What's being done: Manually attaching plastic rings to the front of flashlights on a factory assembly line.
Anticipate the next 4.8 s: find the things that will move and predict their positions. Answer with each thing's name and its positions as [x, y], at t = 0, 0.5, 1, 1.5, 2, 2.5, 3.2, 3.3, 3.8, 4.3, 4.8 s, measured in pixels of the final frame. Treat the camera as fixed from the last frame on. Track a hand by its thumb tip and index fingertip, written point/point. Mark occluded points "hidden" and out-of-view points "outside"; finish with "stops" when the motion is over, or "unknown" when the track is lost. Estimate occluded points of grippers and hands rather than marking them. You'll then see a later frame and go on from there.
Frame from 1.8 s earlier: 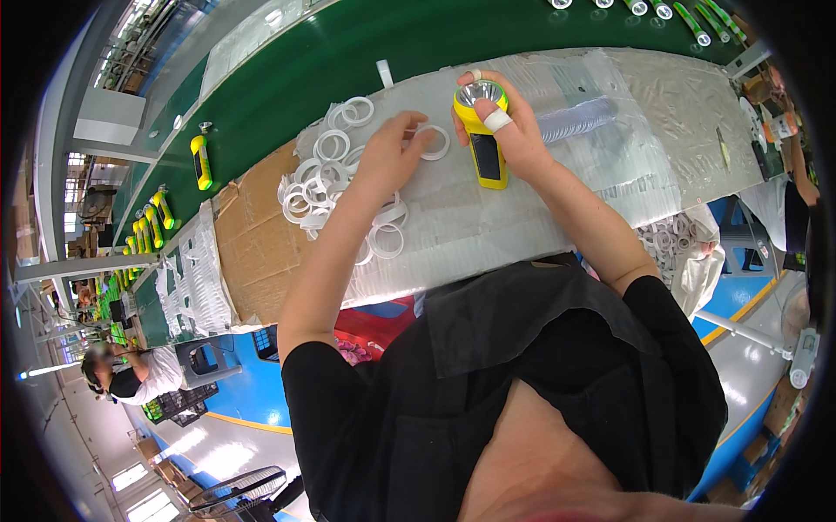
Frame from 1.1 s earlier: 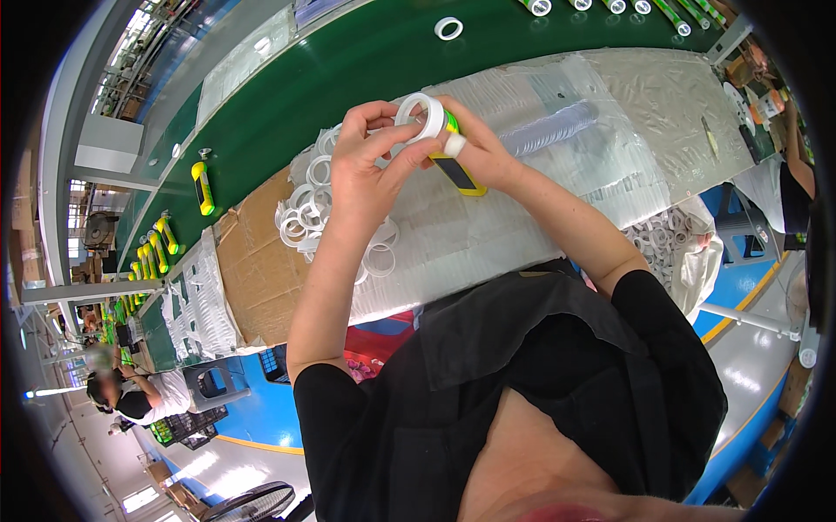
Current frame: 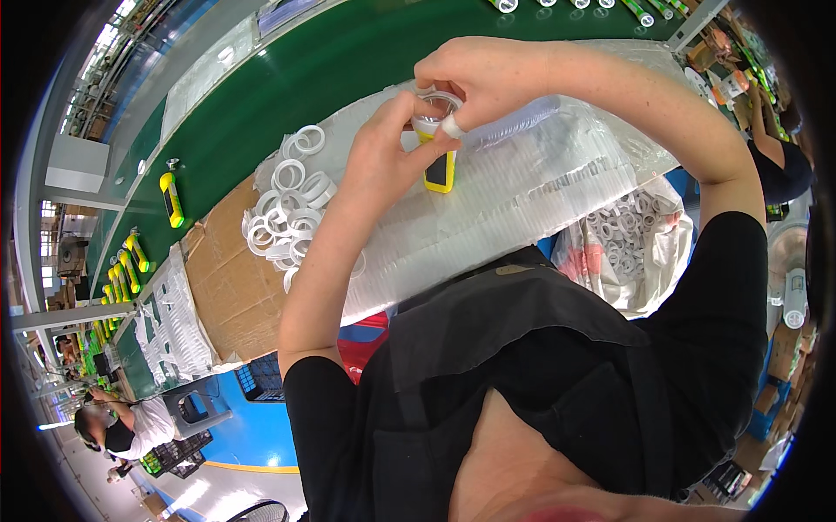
yellow-green flashlight: [439, 151] [443, 151] [440, 150] [434, 149] [446, 255] [415, 16] outside stops
yellow-green flashlight: [171, 198] [171, 198] [171, 198] [171, 198] [171, 198] [171, 198] [301, 69] [379, 71] [506, 203] [539, 187] [558, 181]
white plastic ring: [436, 111] [437, 104] [429, 98] [424, 98] [436, 243] [419, 37] [506, 3] stops
left hand: [454, 142]/[432, 115] [457, 133]/[434, 108] [457, 126]/[425, 103] [447, 123]/[419, 101] [475, 238]/[451, 201] [249, 131]/[221, 114] [297, 118]/[275, 96] [361, 132]/[338, 92] [445, 113]/[471, 115] [487, 151]/[474, 113] [483, 151]/[474, 114]
right hand: [451, 128]/[450, 94] [437, 123]/[443, 84] [430, 122]/[457, 72] [419, 107]/[437, 75] [465, 300]/[436, 282] [437, 15]/[407, 4] [375, 60]/[370, 57] [381, 59]/[375, 65] [487, 185]/[450, 177] [517, 148]/[492, 137] [536, 149]/[504, 142]

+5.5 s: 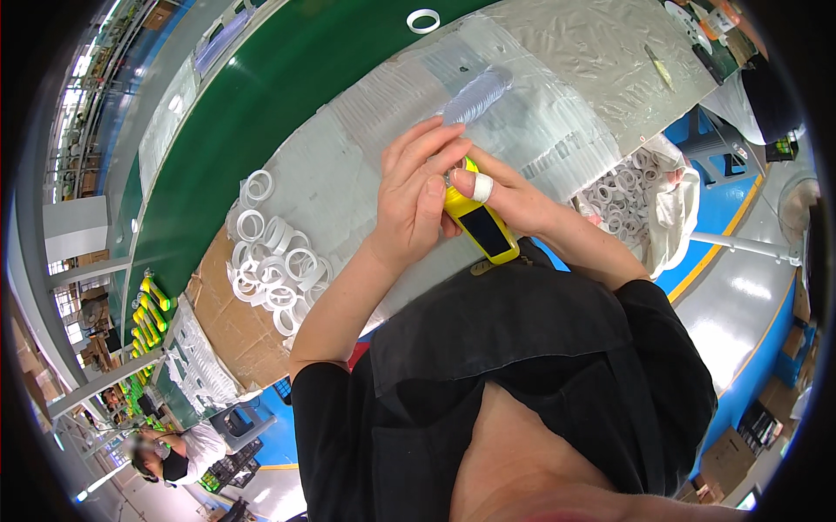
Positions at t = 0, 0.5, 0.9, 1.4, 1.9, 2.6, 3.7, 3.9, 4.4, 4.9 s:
yellow-green flashlight: [478, 215] [505, 203] [454, 179] [334, 202] [333, 205] [352, 214] [376, 202] [387, 191] [380, 204] [383, 186]
white plastic ring: [423, 21] [423, 21] [372, 21] [280, 152] [281, 141] [332, 169] [360, 146] [369, 128] [360, 157] [367, 146]
left hand: [441, 175]/[463, 141] [446, 31]/[420, 0] [379, 22]/[369, 3] [308, 177]/[290, 162] [319, 169]/[301, 157] [365, 204]/[336, 172] [402, 164]/[362, 142] [406, 156]/[365, 138] [409, 164]/[368, 143] [393, 174]/[366, 148]
right hand: [453, 167]/[428, 161] [497, 172]/[469, 153] [440, 156]/[416, 132] [320, 206]/[307, 176] [322, 218]/[308, 185] [360, 174]/[320, 138] [357, 148]/[361, 114] [384, 129]/[392, 105] [374, 193]/[359, 129] [384, 183]/[383, 114]

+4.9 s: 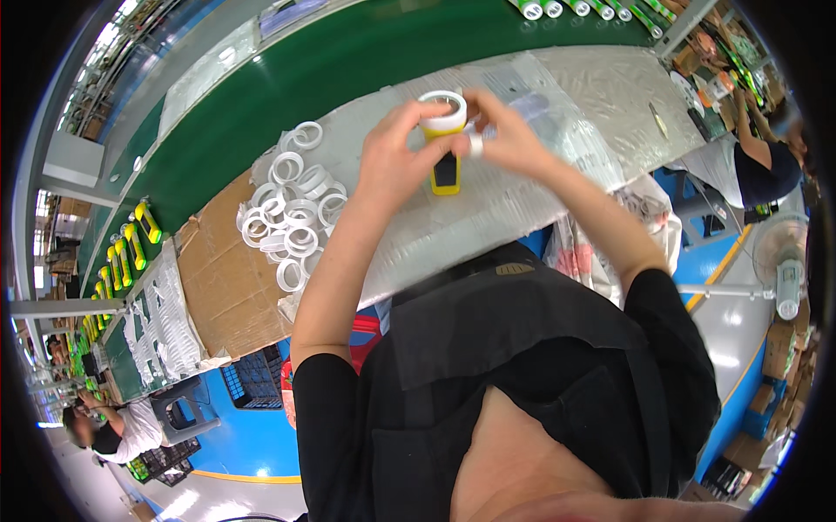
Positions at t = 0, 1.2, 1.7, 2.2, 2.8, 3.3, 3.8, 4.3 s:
yellow-green flashlight: [444, 147] [349, 133] [450, 12] [499, 8] stops
yellow-green flashlight: [149, 222] [149, 222] [153, 228] [272, 81] [490, 212] [467, 214] [512, 177] [516, 181]
white plastic ring: [441, 111] [342, 132] [453, 28] [504, 16] stops
left hand: [456, 140]/[441, 111] [380, 138]/[358, 89] [173, 228]/[162, 225] [265, 136]/[269, 123] [411, 110]/[436, 107] [410, 157]/[423, 152] [460, 130]/[448, 108] [467, 142]/[461, 109]
right hand: [447, 144]/[452, 97] [378, 161]/[356, 136] [478, 22]/[457, 7] [372, 76]/[370, 82] [439, 186]/[418, 190] [424, 208]/[404, 193] [500, 141]/[472, 138] [493, 152]/[469, 146]

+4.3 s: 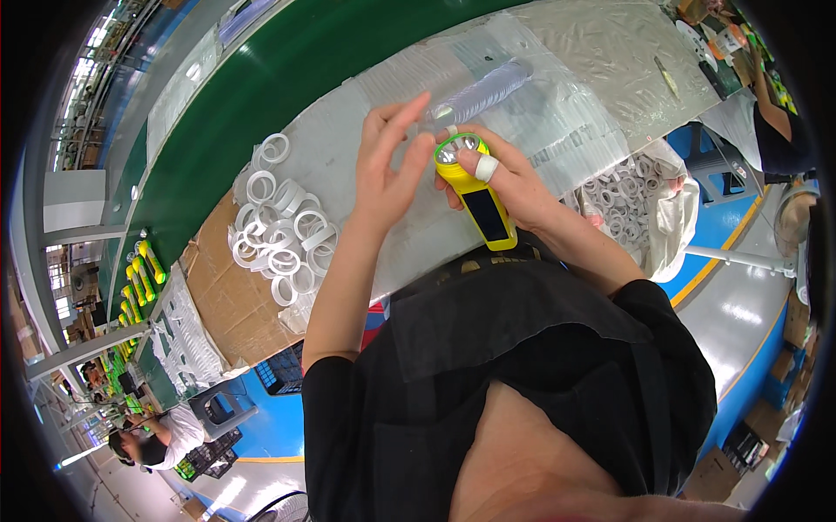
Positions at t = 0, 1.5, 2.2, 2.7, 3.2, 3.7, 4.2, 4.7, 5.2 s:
yellow-green flashlight: [478, 193] [304, 160] [325, 168] [308, 193] [325, 182] [342, 183] [342, 188] [272, 159] outside
yellow-green flashlight: [151, 262] [151, 262] [151, 262] [151, 262] [151, 262] [151, 262] [151, 262] [151, 262] [161, 244]
white plastic ring: hidden hidden [277, 142] [317, 139] [343, 125] [352, 122] [358, 130] [293, 104] outside
left hand: [432, 137]/[422, 98] [287, 146]/[270, 130] [341, 156]/[324, 134] [374, 153]/[353, 124] [403, 131]/[370, 109] [405, 131]/[374, 110] [412, 133]/[382, 83] [354, 141]/[334, 111] [185, 245]/[174, 241]
right hand: [460, 148]/[436, 140] [330, 133]/[321, 117] [335, 125]/[315, 102] [393, 131]/[347, 104] [409, 111]/[385, 92] [399, 119]/[400, 81] [400, 114]/[399, 78] [321, 66]/[318, 67] outside

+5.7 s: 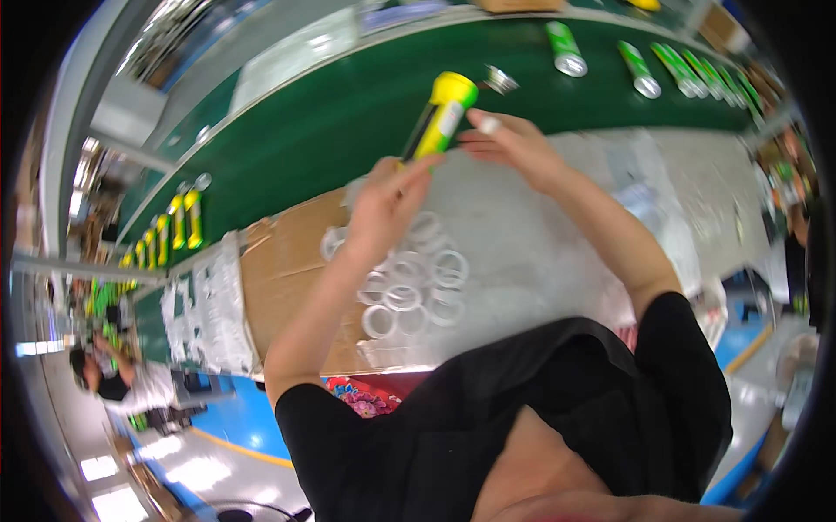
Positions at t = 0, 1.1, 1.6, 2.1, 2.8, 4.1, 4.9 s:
yellow-green flashlight: [436, 124] [633, 310] [635, 311] [576, 319] [554, 250] [579, 263] [571, 244]
white plastic ring: hidden hidden hidden hidden [536, 210] [597, 231] [591, 216]
left hand: [428, 185]/[437, 161] [593, 222]/[585, 187] [592, 241]/[593, 203] [545, 262]/[563, 233] [521, 221]/[518, 202] [597, 236]/[588, 203] [591, 225]/[580, 195]
right hand: [477, 113]/[468, 118] [626, 246]/[607, 225] [623, 257]/[601, 240] [550, 258]/[524, 247] [523, 216]/[511, 188] [590, 249]/[586, 193] [584, 202]/[592, 168]

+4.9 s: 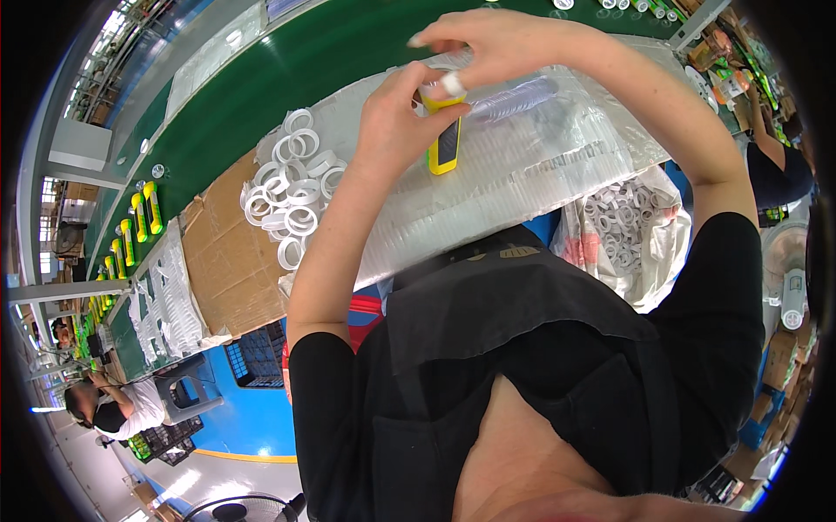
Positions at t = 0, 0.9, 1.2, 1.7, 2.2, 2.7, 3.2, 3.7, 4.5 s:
yellow-green flashlight: [444, 128] [320, 76] outside outside outside hidden hidden hidden hidden
yellow-green flashlight: [153, 207] [153, 207] [156, 198] [248, 87] [463, 161] [508, 167] [534, 158] [465, 174] [423, 116]
white plastic ring: [440, 86] [332, 42] outside outside outside hidden hidden hidden hidden
white plastic ring: hidden hidden hidden hidden hidden [354, 169] [354, 169] [354, 169] [387, 91]
left hand: [462, 108]/[439, 81] [303, 106]/[275, 76] [175, 204]/[148, 205] [257, 127]/[237, 111] [438, 94]/[450, 73] [480, 129]/[494, 108] [478, 123]/[465, 90] [426, 152]/[442, 126] [401, 113]/[391, 91]
right hand: [446, 87]/[452, 60] [328, 36]/[328, 35] outside [348, 53]/[344, 57] [437, 161]/[425, 144] [482, 131]/[463, 124] [517, 122]/[495, 117] [430, 149]/[415, 147] [400, 110]/[390, 86]

